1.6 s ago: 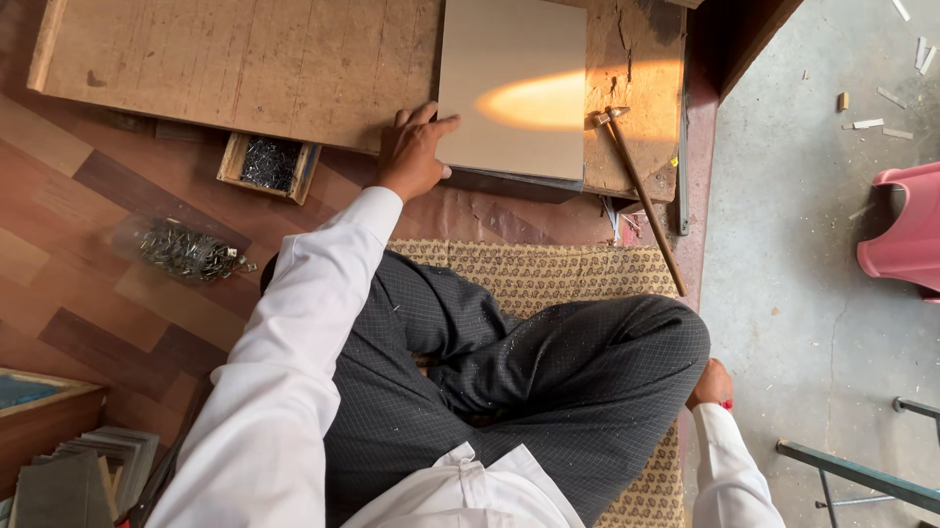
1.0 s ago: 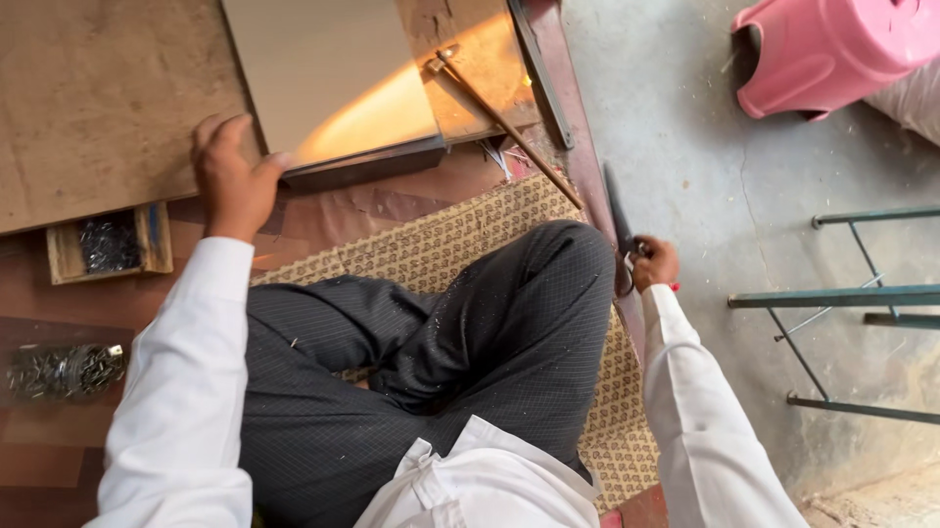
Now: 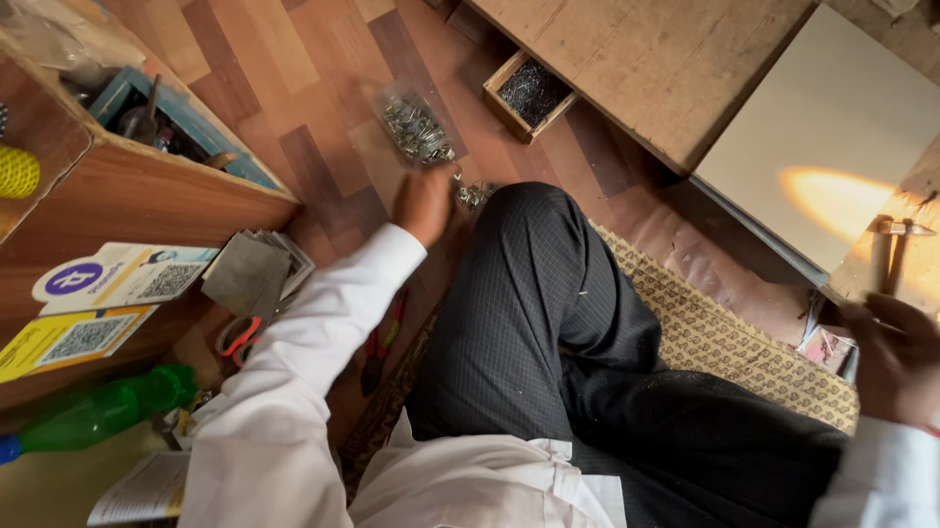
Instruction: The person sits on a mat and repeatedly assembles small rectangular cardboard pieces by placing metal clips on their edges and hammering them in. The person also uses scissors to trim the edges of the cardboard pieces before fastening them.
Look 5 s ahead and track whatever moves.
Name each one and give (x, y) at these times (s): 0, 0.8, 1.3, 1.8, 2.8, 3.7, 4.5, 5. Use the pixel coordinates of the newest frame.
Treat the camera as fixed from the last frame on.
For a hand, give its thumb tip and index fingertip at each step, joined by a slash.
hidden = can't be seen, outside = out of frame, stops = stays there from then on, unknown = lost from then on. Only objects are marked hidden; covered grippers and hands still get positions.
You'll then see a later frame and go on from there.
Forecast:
left hand: (452, 187)/(453, 167) (516, 135)/(513, 131) (725, 219)/(721, 223) (730, 213)/(725, 203) (734, 214)/(729, 207) (514, 78)/(509, 74) (496, 92)/(497, 89) (503, 94)/(508, 87)
right hand: (850, 316)/(871, 311) (764, 274)/(766, 267) (740, 234)/(724, 231) (721, 235)/(714, 245) (729, 233)/(717, 243) stops

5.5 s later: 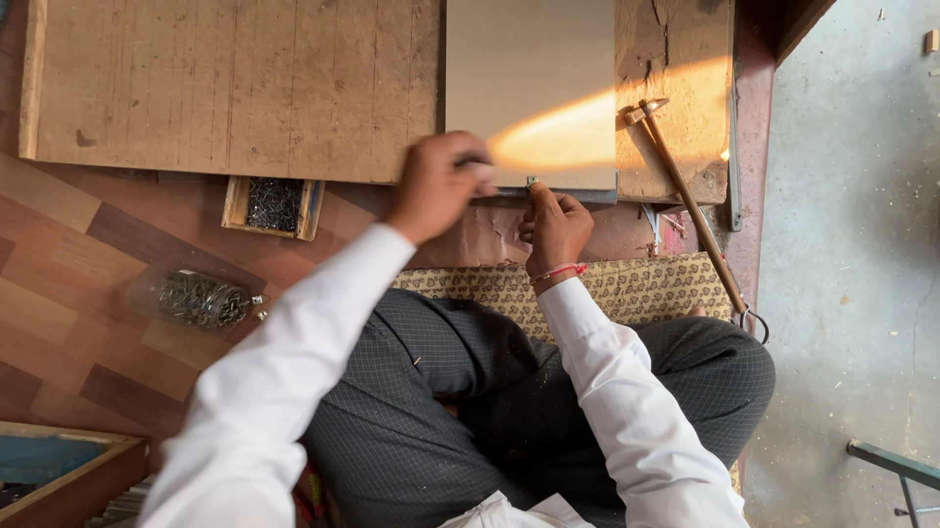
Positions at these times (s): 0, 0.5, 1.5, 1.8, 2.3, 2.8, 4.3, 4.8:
small wooden-handled hammer: (689, 199) (689, 199) (689, 199) (688, 181) (543, 264) (556, 271) (561, 282) (565, 287)
left hand: (486, 166)/(489, 167) (524, 175)/(528, 174) (533, 178)/(530, 180) (537, 174)/(535, 177) (541, 173)/(536, 171) (541, 175)/(538, 177) (537, 170)/(542, 174) (283, 216)/(290, 210)
right hand: (538, 182)/(536, 202) (532, 185)/(527, 205) (656, 191)/(674, 173) (711, 218)/(707, 229) (567, 328)/(583, 287) (574, 336)/(590, 293) (558, 173)/(560, 170) (547, 177)/(557, 173)

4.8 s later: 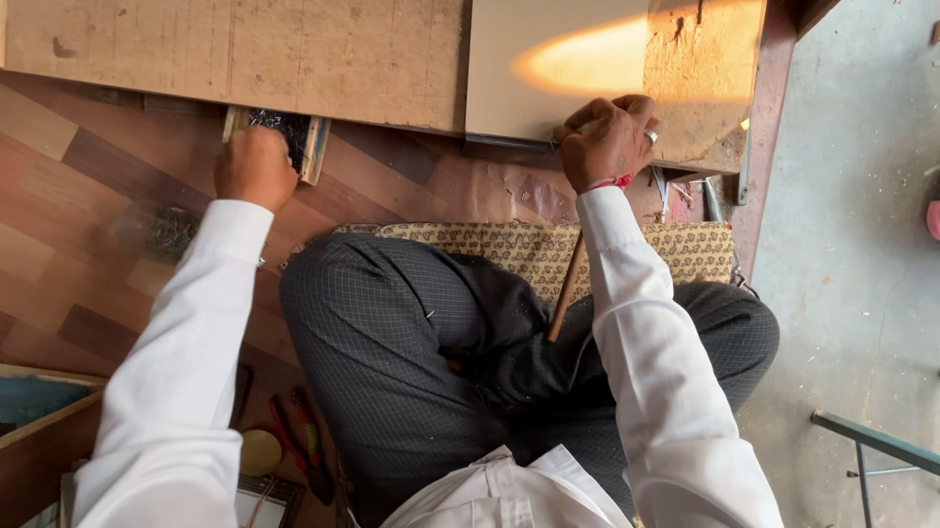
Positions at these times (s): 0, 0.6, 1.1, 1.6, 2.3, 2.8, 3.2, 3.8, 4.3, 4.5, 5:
small wooden-handled hammer: (580, 246) (573, 247) (571, 252) (560, 269) (599, 199) stops
left hand: (279, 160)/(286, 154) (287, 138)/(282, 137) (536, 120)/(538, 120) (536, 120)/(537, 122) (536, 88)/(539, 87) (539, 125)/(541, 127) (542, 126)/(543, 128) (537, 124)/(539, 129) (543, 125)/(545, 129) (542, 129)/(544, 130) (535, 94)/(540, 95)
right hand: (560, 136)/(571, 133) (558, 134)/(570, 131) (561, 132)/(571, 131) (566, 125)/(578, 120) (550, 136)/(546, 162) (550, 136)/(538, 158) (549, 135)/(536, 160) (547, 136)/(534, 154) (546, 138)/(538, 161) (546, 139)/(533, 155) (545, 148)/(538, 161)

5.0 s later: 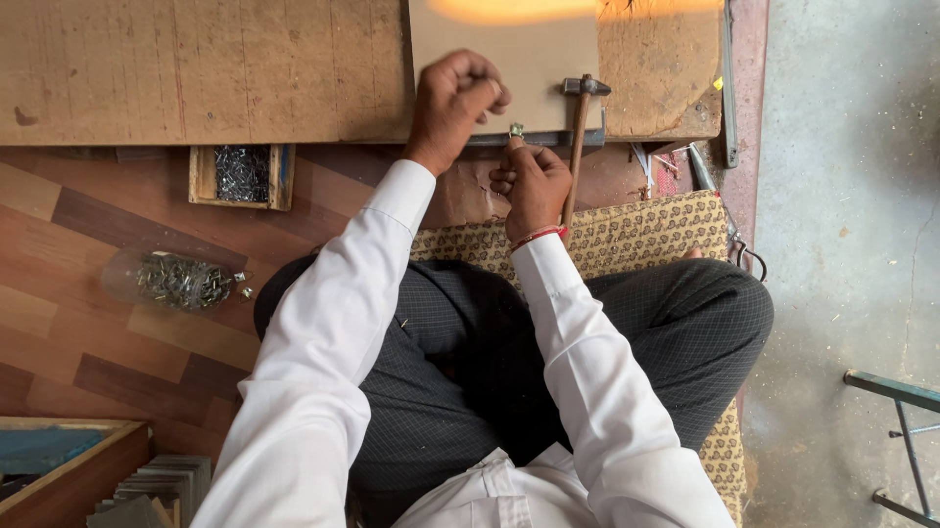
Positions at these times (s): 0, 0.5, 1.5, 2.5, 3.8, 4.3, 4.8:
small wooden-handled hammer: (573, 183) (573, 183) (573, 183) (553, 197) (577, 183) (580, 188) (569, 188)
left hand: (494, 85)/(499, 86) (489, 77)/(494, 75) (504, 123)/(508, 123) (516, 119)/(517, 121) (515, 112)/(518, 120) (507, 111)/(518, 122) (515, 108)/(520, 117)
right hand: (515, 139)/(511, 152) (512, 142)/(511, 157) (509, 139)/(507, 153) (552, 253)/(562, 205) (568, 248)/(581, 203) (570, 243)/(590, 195) (564, 246)/(577, 200)

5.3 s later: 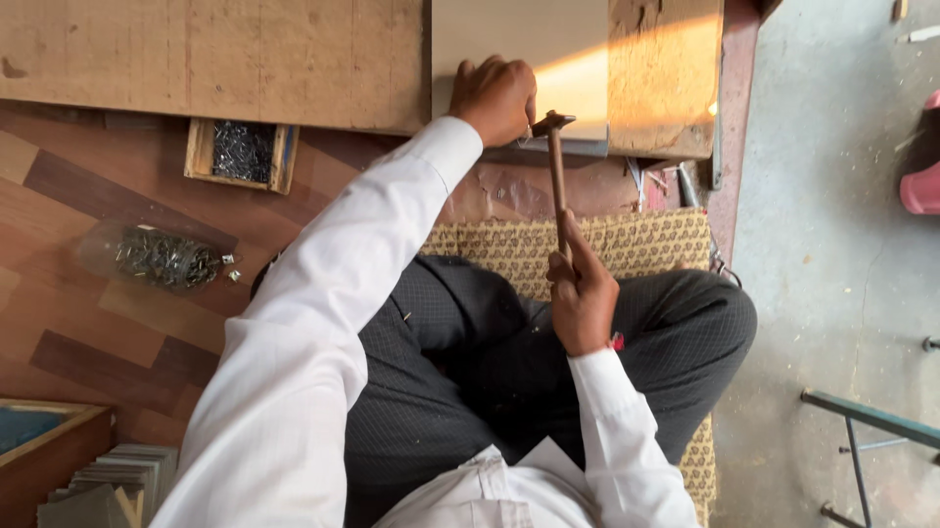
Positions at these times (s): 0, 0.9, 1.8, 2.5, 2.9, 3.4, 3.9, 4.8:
small wooden-handled hammer: (560, 213) (559, 202) (555, 226) stops
left hand: (516, 111)/(522, 123) (502, 111)/(519, 101) (248, 155)/(259, 143) (409, 98)/(416, 95) (506, 112)/(504, 113) (504, 123)/(510, 128) (494, 114)/(493, 112) (488, 106)/(493, 104)
right hand: (560, 255)/(573, 211) (550, 247)/(567, 206) (549, 239)/(564, 202) (546, 236)/(559, 201) (542, 238)/(548, 208) (540, 241)/(537, 221) (548, 243)/(534, 234) (542, 245)/(529, 235)

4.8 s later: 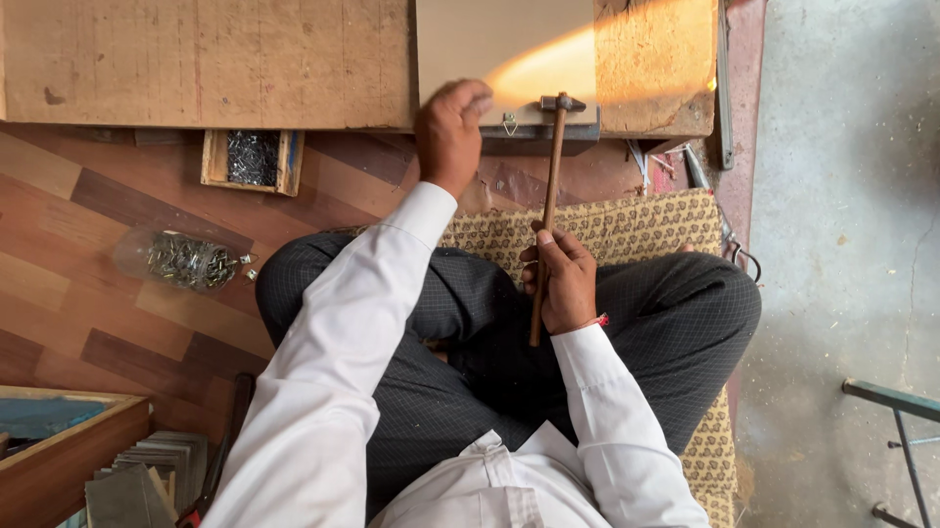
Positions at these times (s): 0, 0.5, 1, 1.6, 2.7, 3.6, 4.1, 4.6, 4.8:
small wooden-handled hammer: (549, 214) (550, 215) (555, 215) (550, 205) (556, 213) (577, 188) (557, 202) (590, 181) (553, 205)
rectangular cardboard panel: (507, 50) (507, 50) (507, 50) (507, 50) (505, 59) (507, 69) (504, 48) stops
left hand: (483, 99)/(488, 97) (501, 107)/(502, 109) (501, 115)/(505, 121) (513, 117)/(514, 118) (504, 128)/(491, 152) (503, 114)/(504, 135) stops
right hand: (544, 233)/(532, 225) (544, 233)/(532, 225) (544, 238)/(544, 224) (552, 251)/(564, 210) (549, 266)/(565, 221) (565, 263)/(574, 219) (559, 262)/(569, 222) (575, 265)/(595, 221) (550, 262)/(564, 215)

